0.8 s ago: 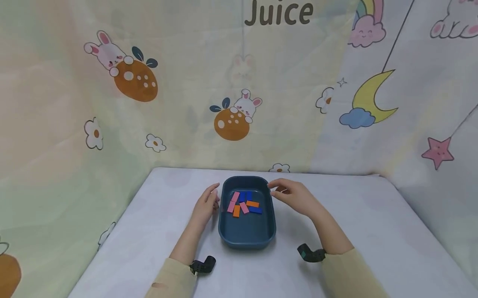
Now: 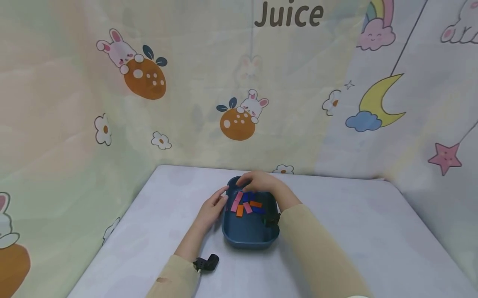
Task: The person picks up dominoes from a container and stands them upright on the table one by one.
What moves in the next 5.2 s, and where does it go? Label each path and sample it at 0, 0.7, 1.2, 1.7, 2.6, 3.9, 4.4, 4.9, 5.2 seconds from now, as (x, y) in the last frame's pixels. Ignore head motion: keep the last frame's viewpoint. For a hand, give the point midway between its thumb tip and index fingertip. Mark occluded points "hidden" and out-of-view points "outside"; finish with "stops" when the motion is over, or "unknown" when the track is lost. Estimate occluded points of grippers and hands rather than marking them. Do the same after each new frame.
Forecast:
pink domino: (239, 197) (240, 197) (241, 198) (241, 197) (263, 180) (295, 204) stops
right hand: (241, 189) (239, 197) (239, 199) (240, 201) (264, 180) (297, 204) (297, 203) (297, 197) (285, 185)

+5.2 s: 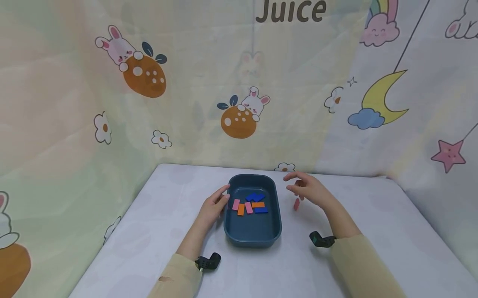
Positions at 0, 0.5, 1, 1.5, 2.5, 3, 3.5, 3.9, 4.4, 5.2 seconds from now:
blue domino: (251, 197) (251, 197) (249, 198) (248, 199) (245, 184) (267, 179) (299, 189) (307, 197) (308, 203) (308, 204)
right hand: (286, 184) (253, 184) (246, 197) (247, 200) (246, 186) (270, 179) (302, 188) (311, 196) (312, 202) (312, 203)

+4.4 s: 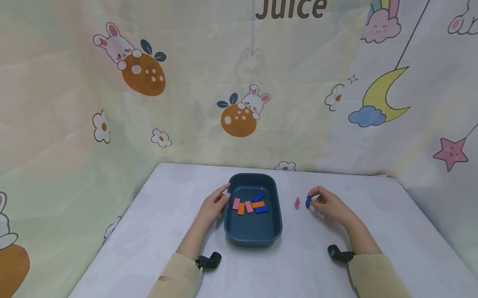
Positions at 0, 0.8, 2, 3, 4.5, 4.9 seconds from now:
pink domino: (236, 204) (236, 204) (236, 204) (236, 204) (239, 193) (242, 184)
right hand: (312, 200) (312, 202) (266, 180) (237, 202) (239, 197) (243, 186)

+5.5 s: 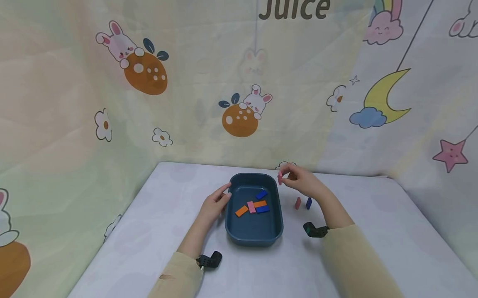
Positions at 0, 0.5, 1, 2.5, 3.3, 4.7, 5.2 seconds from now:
pink domino: (280, 178) (312, 188) (318, 200) stops
right hand: (282, 179) (313, 186) (321, 198) (323, 196) (275, 184) (236, 213) (238, 215)

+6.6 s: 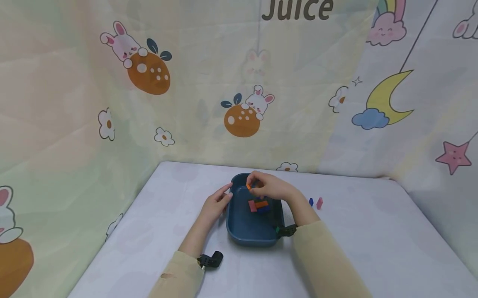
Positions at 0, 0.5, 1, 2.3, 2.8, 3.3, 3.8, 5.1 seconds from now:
orange domino: (249, 185) (284, 181) (321, 187) (328, 202) stops
blue domino: (262, 195) (262, 195) (262, 195) (262, 195) (262, 195) (262, 195) (262, 195) (252, 198)
right hand: (250, 190) (285, 183) (323, 186) (330, 201) (333, 195) (318, 182) (275, 182) (247, 192)

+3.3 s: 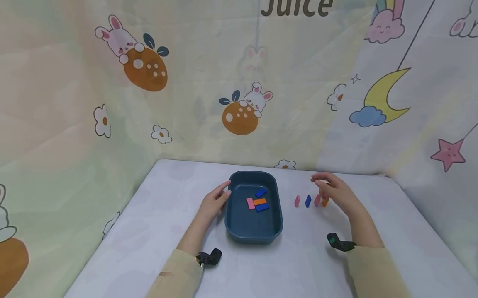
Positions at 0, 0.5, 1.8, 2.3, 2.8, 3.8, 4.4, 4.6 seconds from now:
blue domino: (261, 193) (261, 193) (250, 196) (248, 196) (246, 193) (268, 183) (300, 208) (301, 211)
right hand: (316, 180) (273, 180) (246, 190) (247, 196) (246, 194) (270, 183) (303, 208) (305, 211)

